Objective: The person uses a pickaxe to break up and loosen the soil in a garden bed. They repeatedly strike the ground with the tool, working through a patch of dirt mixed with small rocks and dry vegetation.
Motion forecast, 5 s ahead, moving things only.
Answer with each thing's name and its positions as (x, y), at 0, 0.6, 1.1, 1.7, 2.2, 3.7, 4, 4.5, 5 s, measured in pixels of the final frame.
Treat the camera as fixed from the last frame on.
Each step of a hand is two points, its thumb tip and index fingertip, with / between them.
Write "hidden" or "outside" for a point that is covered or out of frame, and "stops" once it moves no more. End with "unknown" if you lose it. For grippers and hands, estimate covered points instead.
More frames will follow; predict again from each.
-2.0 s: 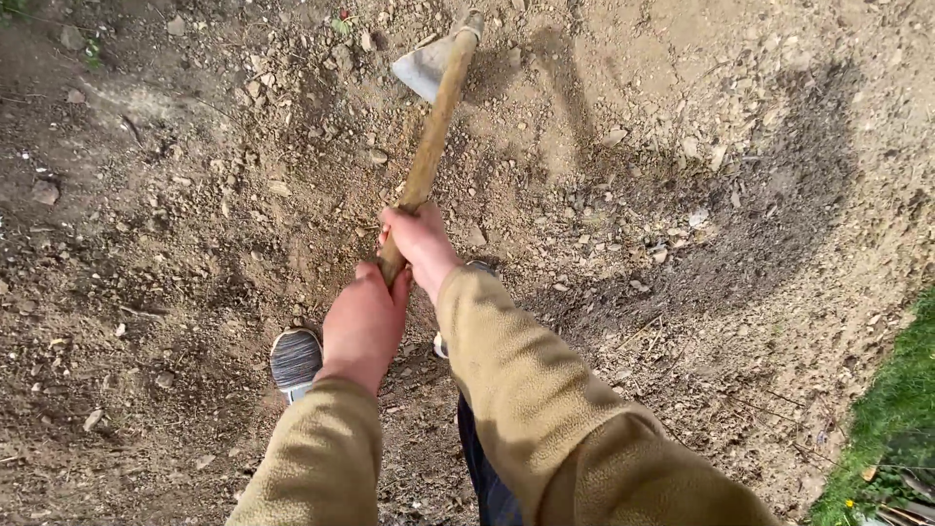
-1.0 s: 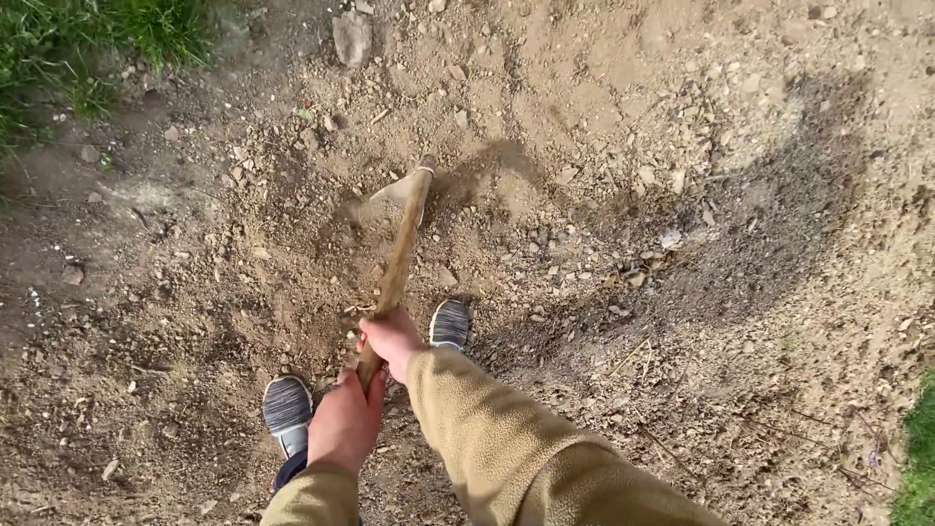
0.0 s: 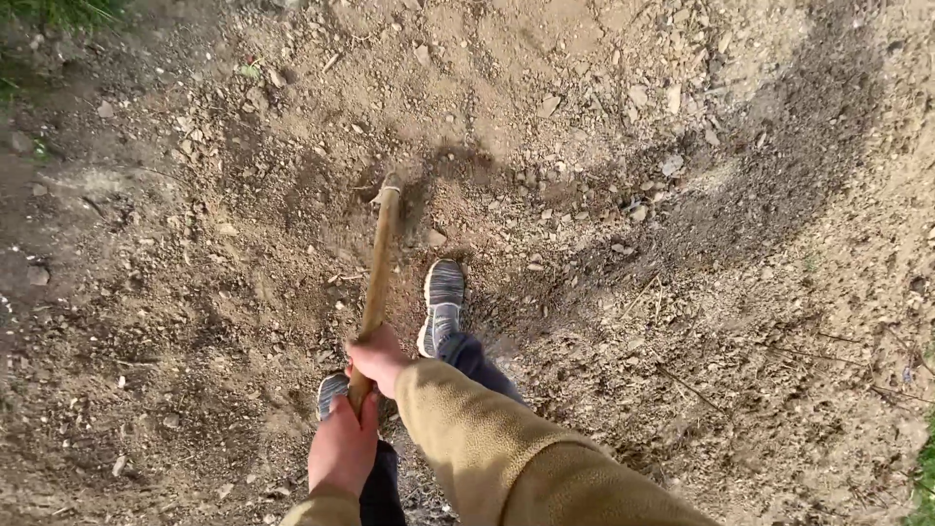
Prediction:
wooden-handled pickaxe (hoe): (380, 270) (438, 203) (410, 286) (487, 213) (455, 258) (448, 305) (470, 300) (514, 245) (550, 176)
left hand: (378, 397)/(354, 415) (416, 324)/(388, 337) (385, 403)/(367, 422) (464, 339)/(437, 348) (426, 373)/(403, 388) (424, 415)/(407, 439) (450, 409)/(434, 431) (477, 367)/(460, 389) (527, 294)/(498, 300)
right hand: (347, 343)/(363, 344) (391, 257)/(397, 262) (371, 358)/(377, 351) (441, 275)/(442, 280) (410, 322)/(408, 330) (404, 377)/(410, 372) (428, 364)/(429, 361) (455, 312)/(457, 310) (500, 227)/(496, 229)

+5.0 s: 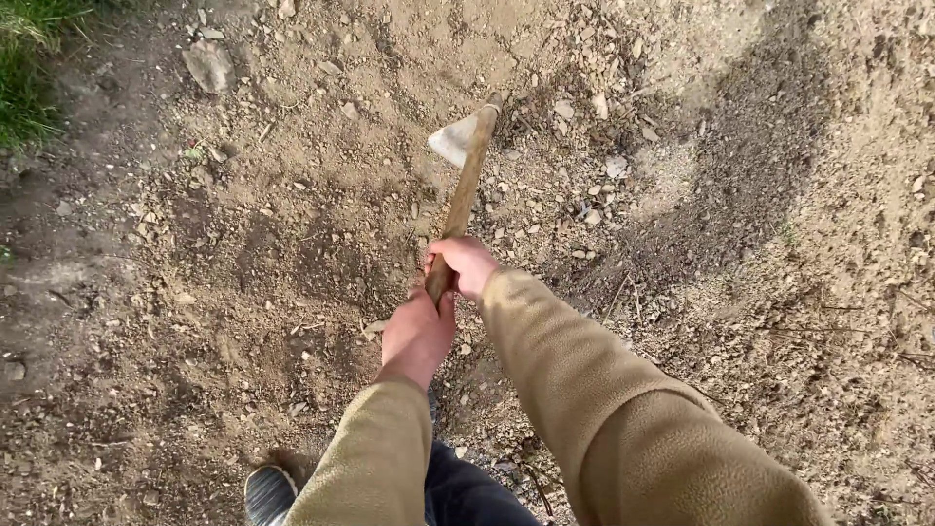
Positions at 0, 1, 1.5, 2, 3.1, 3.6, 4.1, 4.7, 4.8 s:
wooden-handled pickaxe (hoe): (465, 190) (383, 334) (346, 269) (309, 371) (278, 364) (247, 275) (230, 378) (234, 299) (257, 273)
left hand: (454, 304)/(432, 316) (356, 460)/(342, 477) (332, 384)/(317, 400) (286, 521)/outside (289, 500)/(275, 519) (256, 390)/(249, 409) (223, 518)/outside (225, 447)/(206, 461) (255, 404)/(239, 418)
right hand: (432, 247)/(431, 249) (343, 403)/(354, 403) (321, 332)/(324, 332) (269, 470)/(287, 455) (254, 447)/(269, 448) (231, 338)/(244, 336) (210, 470)/(220, 463) (211, 377)/(228, 378) (240, 341)/(255, 344)

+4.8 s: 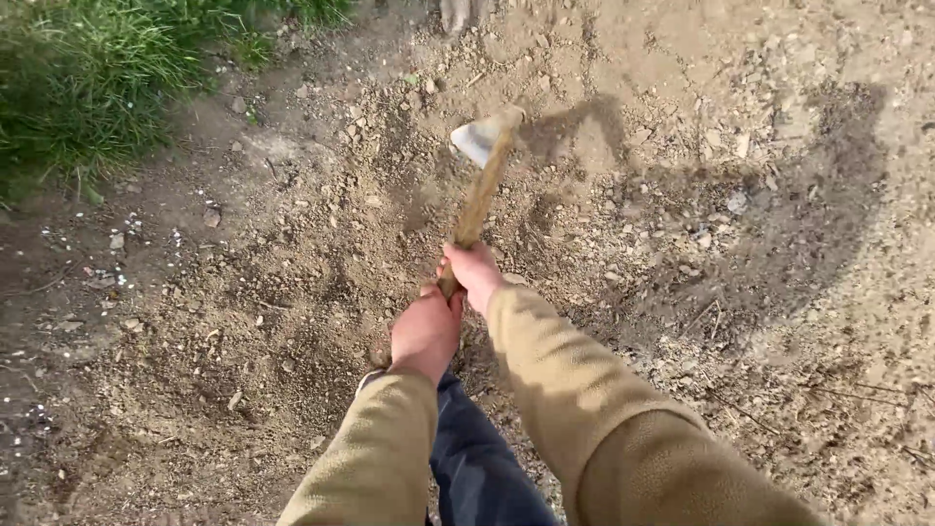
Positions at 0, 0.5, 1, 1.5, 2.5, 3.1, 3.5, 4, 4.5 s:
wooden-handled pickaxe (hoe): (484, 190) (442, 208) (431, 212) (424, 147) (428, 148) (241, 242) (310, 190) (378, 230) (366, 244)
left hand: (464, 297)/(437, 307) (423, 310)/(400, 317) (416, 312)/(399, 336) (409, 243)/(402, 270) (394, 258)/(366, 272) (184, 370)/(166, 396) (260, 316)/(248, 341) (313, 334)/(291, 341) (305, 365)/(281, 379)
right hand: (445, 245)/(446, 253) (409, 261)/(409, 269) (397, 274)/(397, 278) (397, 221)/(408, 217) (372, 209)/(370, 228) (176, 324)/(177, 326) (260, 269)/(263, 270) (317, 294)/(311, 300) (301, 317)/(295, 324)

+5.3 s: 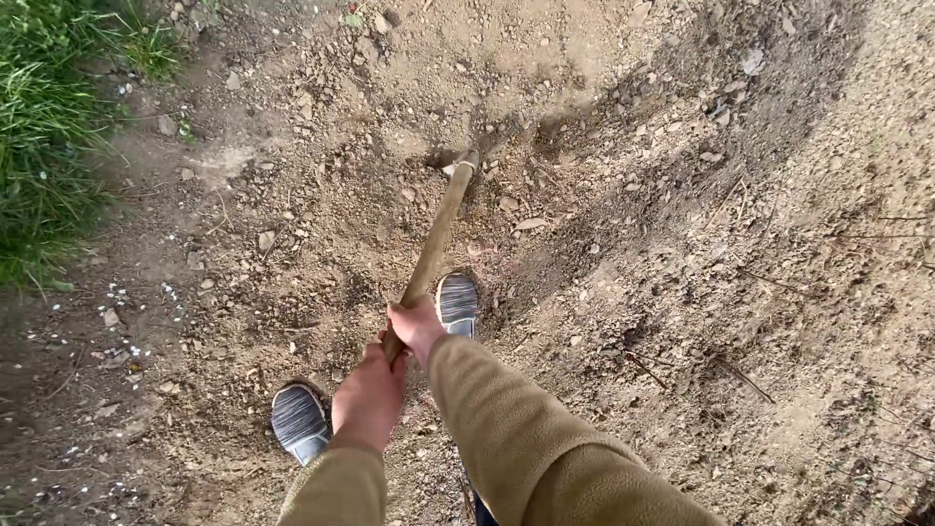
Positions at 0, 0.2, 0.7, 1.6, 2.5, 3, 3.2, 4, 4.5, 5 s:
wooden-handled pickaxe (hoe): (437, 241) (415, 253) (354, 300) (416, 297) (424, 323) (533, 274) (500, 293) (477, 283) (362, 326) (368, 275)
left hand: (405, 367)/(383, 373) (372, 373)/(355, 390) (292, 426)/(273, 440) (398, 440)/(381, 460) (389, 462)/(361, 470) (489, 372)/(466, 384) (453, 395)/(434, 413) (434, 410)/(417, 416) (327, 476)/(303, 489) (357, 427)/(332, 425)
right hand: (381, 314)/(385, 317) (364, 326)/(366, 326) (292, 370)/(298, 372) (372, 383)/(373, 383) (373, 404)/(374, 404) (486, 328)/(486, 328) (443, 355)/(442, 356) (424, 349)/(422, 364) (310, 415)/(304, 426) (332, 355)/(337, 359)

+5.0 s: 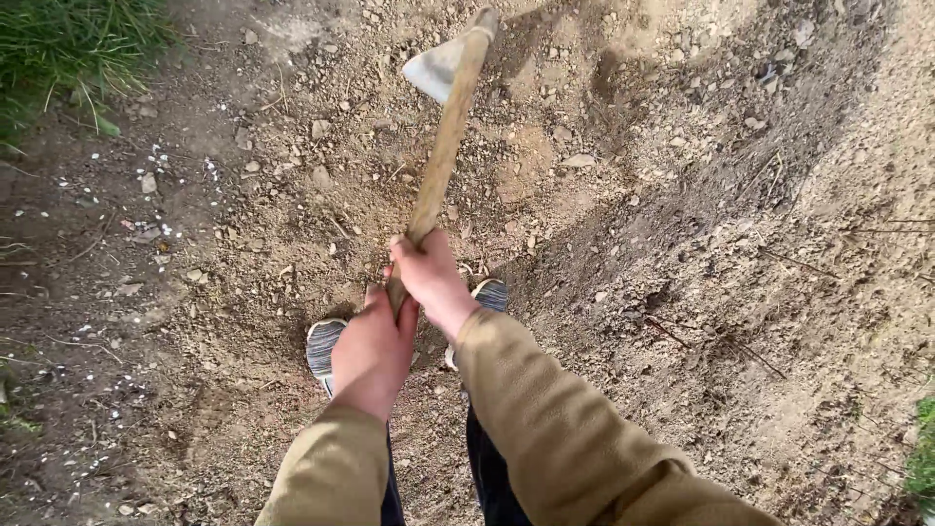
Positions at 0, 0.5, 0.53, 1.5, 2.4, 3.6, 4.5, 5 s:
wooden-handled pickaxe (hoe): (444, 150) (367, 186) (360, 194) (441, 186) (525, 185) (596, 214) (486, 270) (387, 284)
left hand: (419, 306)/(387, 308) (324, 329)/(294, 344) (316, 339)/(293, 358) (391, 303)/(374, 325) (492, 313)/(465, 320) (557, 317)/(523, 321) (427, 395)/(404, 411) (334, 418)/(318, 442)
right hand: (394, 235)/(396, 243) (306, 273)/(318, 277) (301, 285)/(311, 285) (383, 257)/(382, 260) (468, 252)/(461, 260) (538, 260)/(530, 265) (422, 338)/(424, 343) (326, 374)/(331, 363)

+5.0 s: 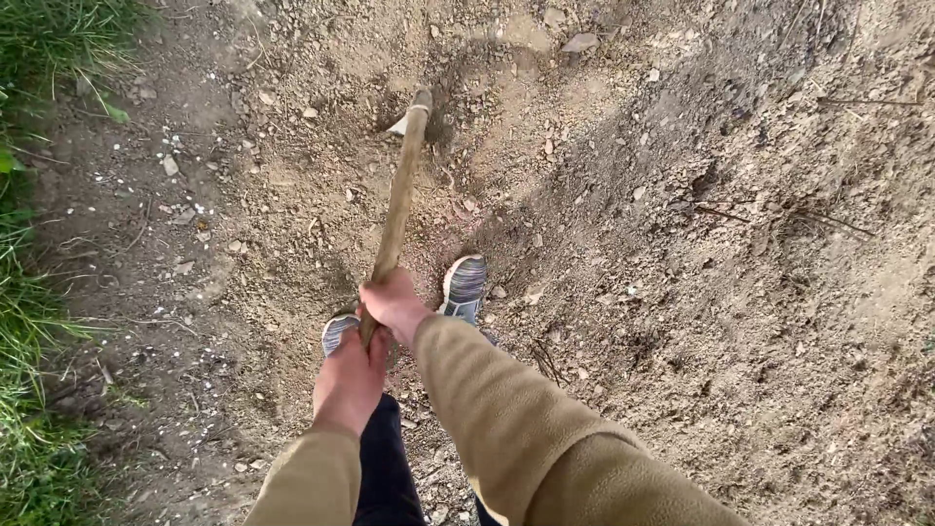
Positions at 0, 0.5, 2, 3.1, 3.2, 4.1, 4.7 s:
wooden-handled pickaxe (hoe): (400, 200) (389, 203) (290, 140) (315, 252) (337, 235) outside outside
left hand: (379, 330)/(371, 357) (379, 357)/(370, 378) (308, 280)/(303, 305) unknown
right hand: (364, 297)/(369, 289) (358, 308)/(370, 299) (270, 233)/(290, 216) (281, 408)/(302, 382) (299, 393)/(315, 366) outside outside

